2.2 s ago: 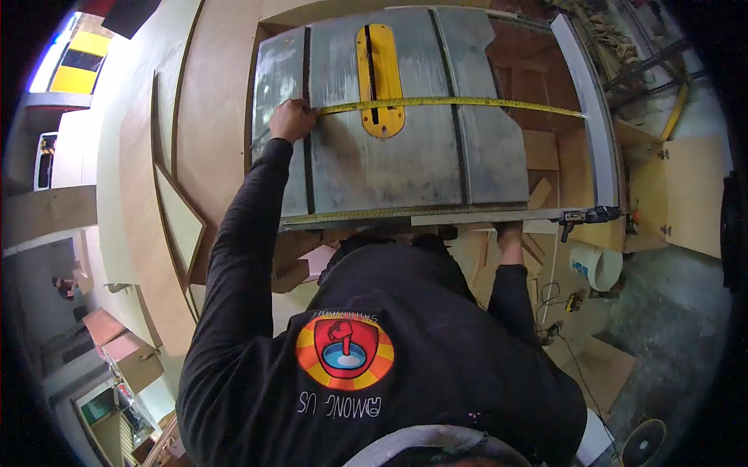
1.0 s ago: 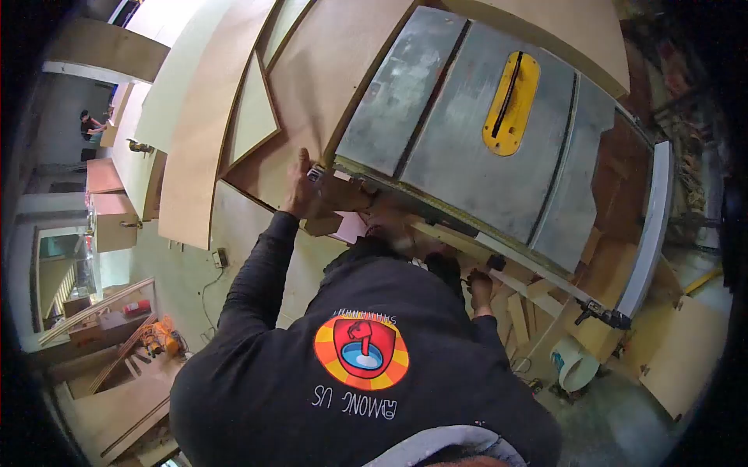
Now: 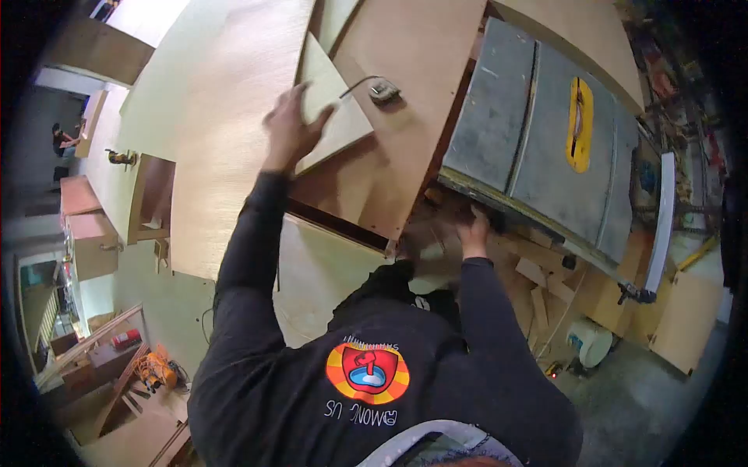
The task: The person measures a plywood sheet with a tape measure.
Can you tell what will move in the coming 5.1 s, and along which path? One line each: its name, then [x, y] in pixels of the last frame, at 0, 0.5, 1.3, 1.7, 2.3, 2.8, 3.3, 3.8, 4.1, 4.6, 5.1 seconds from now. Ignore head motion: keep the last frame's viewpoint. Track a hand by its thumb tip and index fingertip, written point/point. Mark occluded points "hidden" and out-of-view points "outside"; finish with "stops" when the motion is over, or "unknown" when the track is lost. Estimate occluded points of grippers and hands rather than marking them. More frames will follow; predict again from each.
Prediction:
tape measure with yellow blade: [383, 92] [383, 92] [383, 92] [383, 92] [488, 173] [487, 144] [464, 103] [479, 106] [487, 104] [491, 98] [491, 99]
large reddish plywood panel: [234, 128] [241, 125] [244, 113] [330, 38] stops
left hand: [328, 109]/[303, 86] [220, 224]/[197, 222] [213, 218]/[191, 222] [341, 122]/[335, 104] [504, 182]/[503, 168] [489, 148]/[487, 143] [511, 114]/[497, 112] [521, 115]/[506, 109] [525, 112]/[509, 105] [526, 104]/[513, 98] [524, 105]/[511, 98]
right hand: [460, 209]/[460, 199] [461, 218]/[468, 199] [470, 203]/[470, 197] [464, 234]/[464, 229] [528, 206]/[522, 196] [609, 208]/[603, 208] [650, 253]/[653, 258] [576, 277]/[568, 270] [559, 268]/[557, 261] unknown

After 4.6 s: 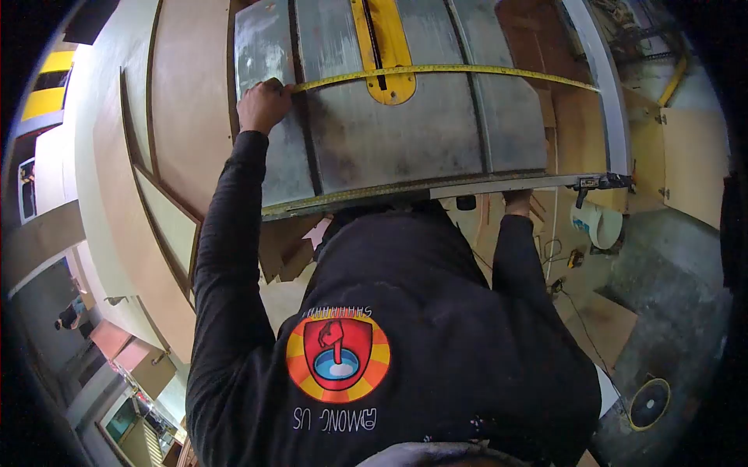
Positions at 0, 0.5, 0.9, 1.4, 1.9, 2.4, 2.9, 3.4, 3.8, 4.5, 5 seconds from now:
tape measure with yellow blade: [280, 91] [282, 92] [283, 91] [284, 90] [284, 91] [283, 90] [284, 91] [283, 92] [284, 92] [282, 98] [234, 186]
left hand: [289, 85]/[279, 88] [290, 86]/[279, 88] [290, 86]/[280, 89] [290, 87]/[280, 89] [289, 86]/[279, 88] [289, 86]/[279, 88] [288, 86]/[280, 88] [288, 86]/[279, 89] [289, 87]/[279, 90] [294, 93]/[283, 98] [211, 185]/[231, 192]

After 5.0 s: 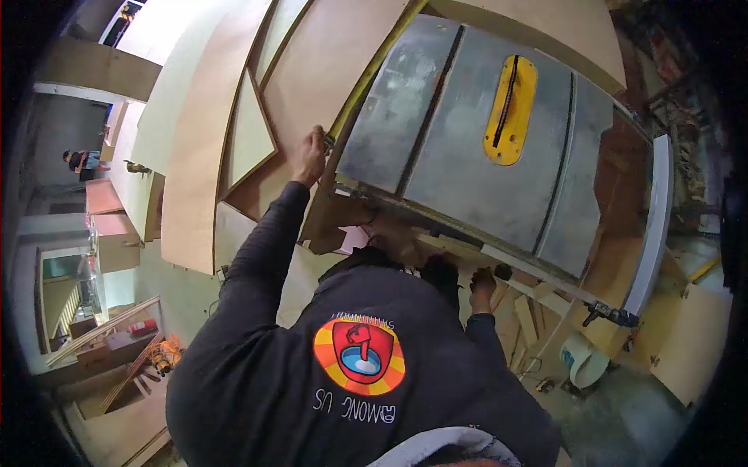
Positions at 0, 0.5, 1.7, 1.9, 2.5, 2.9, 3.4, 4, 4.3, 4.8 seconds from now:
tape measure with yellow blade: [325, 144] [316, 215] hidden hidden hidden hidden hidden hidden hidden hidden
large reddish plywood panel: [205, 134] [205, 134] [205, 134] [205, 134] [205, 134] [192, 155] [187, 161] [266, 127] stops
small pale plywood board: [249, 134] [249, 134] [249, 134] [249, 134] [249, 134] [249, 134] [249, 134] [249, 134] [211, 155] [202, 163]
left hand: [319, 126]/[328, 144] [319, 218]/[320, 209] [385, 198]/[407, 196] [401, 197]/[413, 192] [282, 213]/[280, 205] [187, 232]/[164, 243] [171, 253]/[176, 247] [251, 273]/[266, 257] [205, 202]/[226, 191] [177, 197]/[190, 189]
right hand: [486, 268]/[480, 267] [377, 249]/[368, 244] [397, 362]/[399, 355] [403, 359]/[406, 354] [417, 355]/[420, 350] [412, 347]/[416, 343] [393, 338]/[400, 336] [335, 232]/[335, 212] [319, 216]/[326, 194] [302, 258]/[311, 223]

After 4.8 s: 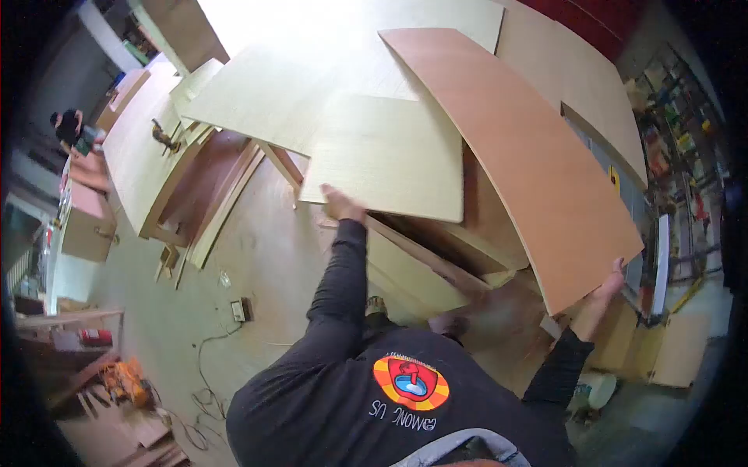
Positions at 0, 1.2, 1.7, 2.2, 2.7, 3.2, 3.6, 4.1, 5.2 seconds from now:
large reddish plywood panel: [538, 158] [412, 156] [407, 140] [495, 164] [563, 186] [570, 198] [603, 200] [614, 206] [625, 220]
small pale plywood board: [386, 154] [331, 23] stops
left hand: [324, 182]/[336, 180] [316, 184]/[322, 172] [301, 182]/[299, 197] [359, 96]/[348, 106] [444, 59]/[424, 61] [514, 86]/[505, 72] [552, 229]/[581, 202] [572, 210]/[591, 201] [619, 258]/[629, 233]
right hand: [620, 256]/[606, 240] [491, 236]/[483, 229] [440, 202]/[443, 211] [525, 221]/[510, 212] [533, 217]/[527, 217] [576, 226]/[573, 226] [597, 235]/[589, 231] [647, 259]/[643, 257] [643, 266]/[639, 264]

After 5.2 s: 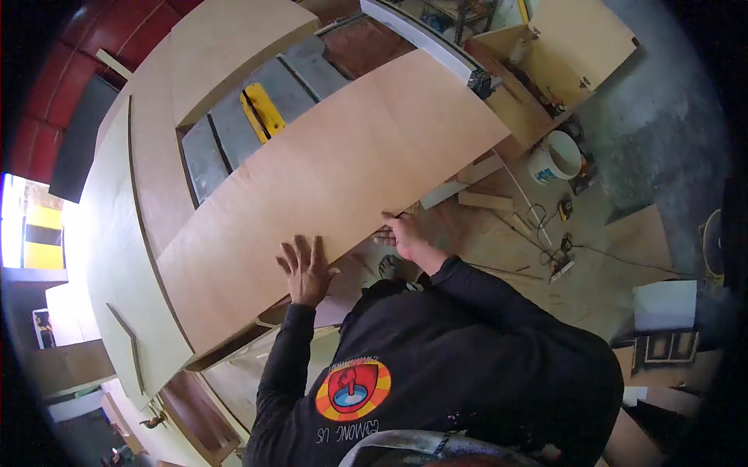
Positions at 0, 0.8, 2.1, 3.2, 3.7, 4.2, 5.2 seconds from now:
large reddish plywood panel: [327, 181] [337, 166] [302, 195] [306, 187] [304, 180] [302, 174] [221, 215]
left hand: [335, 270]/[314, 239] [334, 264]/[319, 229] [270, 288]/[256, 263] [264, 275]/[252, 253] [256, 271]/[254, 254] [252, 265]/[246, 245] [241, 264]/[238, 245]
right hand: [382, 214]/[380, 213] [441, 187]/[406, 155] [424, 183]/[392, 156] [407, 178]/[388, 163] [401, 171]/[385, 158] [393, 172]/[380, 159] [354, 130]/[342, 119]

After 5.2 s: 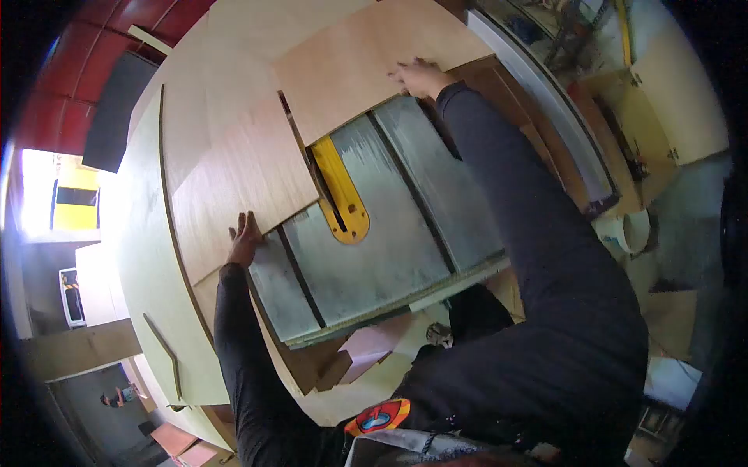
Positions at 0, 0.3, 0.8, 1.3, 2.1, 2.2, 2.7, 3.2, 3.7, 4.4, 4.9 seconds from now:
large reddish plywood panel: [240, 181] [239, 188] [239, 189] [205, 194] [205, 194] [205, 194] [215, 179] [201, 175] [139, 210] [418, 256] [505, 254]
shorter reddish plywood piece: [374, 64] [353, 45] [335, 28] [155, 159] [167, 349] stops
left hand: [253, 241]/[252, 216] [243, 245]/[244, 220] [248, 241]/[246, 225] [159, 201]/[173, 195] [176, 342]/[177, 335] [182, 301]/[187, 293] [214, 189]/[223, 190] [202, 184]/[207, 181] [168, 220]/[170, 223] [448, 346]/[446, 334] [488, 327]/[491, 323]
right hand: [404, 85]/[390, 71] [403, 61]/[381, 49] [412, 10]/[396, 4] [214, 86]/[189, 93] [373, 347]/[364, 342] [375, 337]/[366, 331] [432, 320]/[435, 312] [451, 303]/[455, 295] [426, 266]/[420, 265] [562, 211]/[573, 200] [561, 199]/[569, 165]

